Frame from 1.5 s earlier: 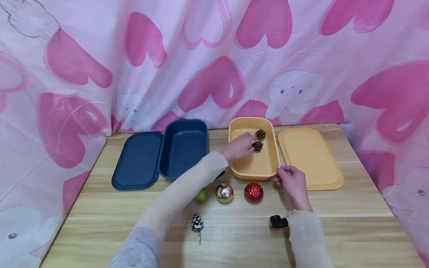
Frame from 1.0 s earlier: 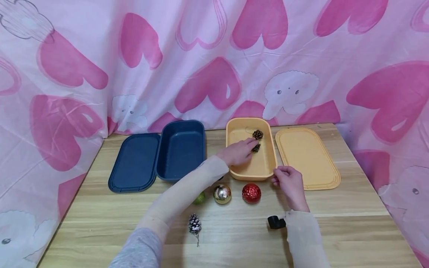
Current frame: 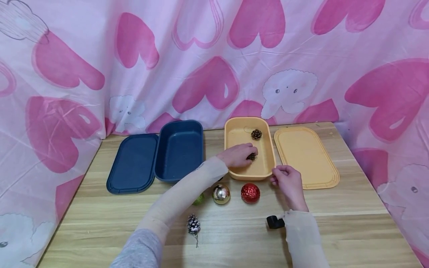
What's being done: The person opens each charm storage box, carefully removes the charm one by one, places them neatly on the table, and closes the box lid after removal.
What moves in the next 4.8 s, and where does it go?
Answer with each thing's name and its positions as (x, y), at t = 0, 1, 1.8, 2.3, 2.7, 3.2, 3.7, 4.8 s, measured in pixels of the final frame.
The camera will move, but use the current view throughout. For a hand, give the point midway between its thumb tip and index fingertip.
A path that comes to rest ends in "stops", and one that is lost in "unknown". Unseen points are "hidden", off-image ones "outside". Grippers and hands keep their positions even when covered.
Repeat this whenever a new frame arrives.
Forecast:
dark brown pine cone: (251, 156) (250, 147) (244, 144) (236, 146) (225, 151) (211, 169) (207, 184) (213, 212)
left hand: (255, 160) (255, 150) (247, 144) (238, 145) (226, 150) (211, 168) (207, 185) (214, 213)

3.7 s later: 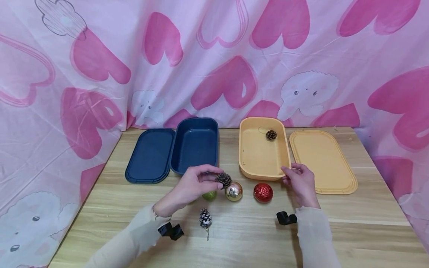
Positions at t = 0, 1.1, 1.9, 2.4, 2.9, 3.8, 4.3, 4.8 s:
dark brown pine cone: (223, 180) (227, 207) (231, 215) (230, 216) stops
left hand: (223, 180) (227, 208) (231, 218) stops

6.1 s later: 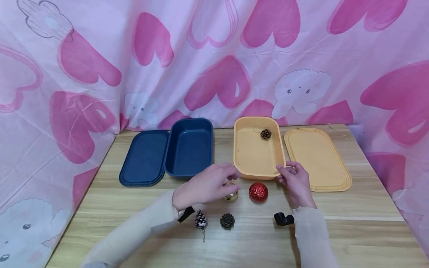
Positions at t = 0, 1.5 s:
left hand: (242, 185) (270, 127)

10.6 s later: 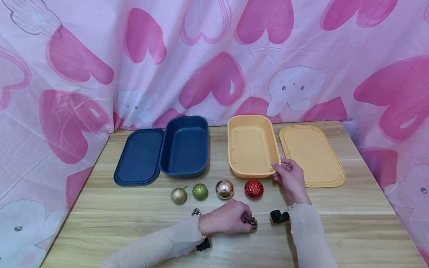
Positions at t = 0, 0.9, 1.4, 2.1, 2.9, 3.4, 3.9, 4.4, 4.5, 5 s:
left hand: (252, 226) (253, 224) (252, 225) (254, 223) (240, 172) (230, 156) (231, 158) stops
right hand: (277, 163) (277, 163) (277, 163) (278, 163) (278, 163) (282, 163) (328, 167) (353, 185) (352, 186) (348, 188)

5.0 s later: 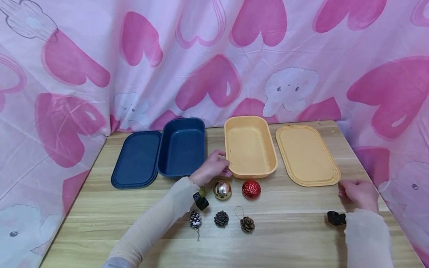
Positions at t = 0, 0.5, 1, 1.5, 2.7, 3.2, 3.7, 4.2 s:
right hand: (343, 186) (342, 185) (340, 186) (339, 187) (333, 179) unknown

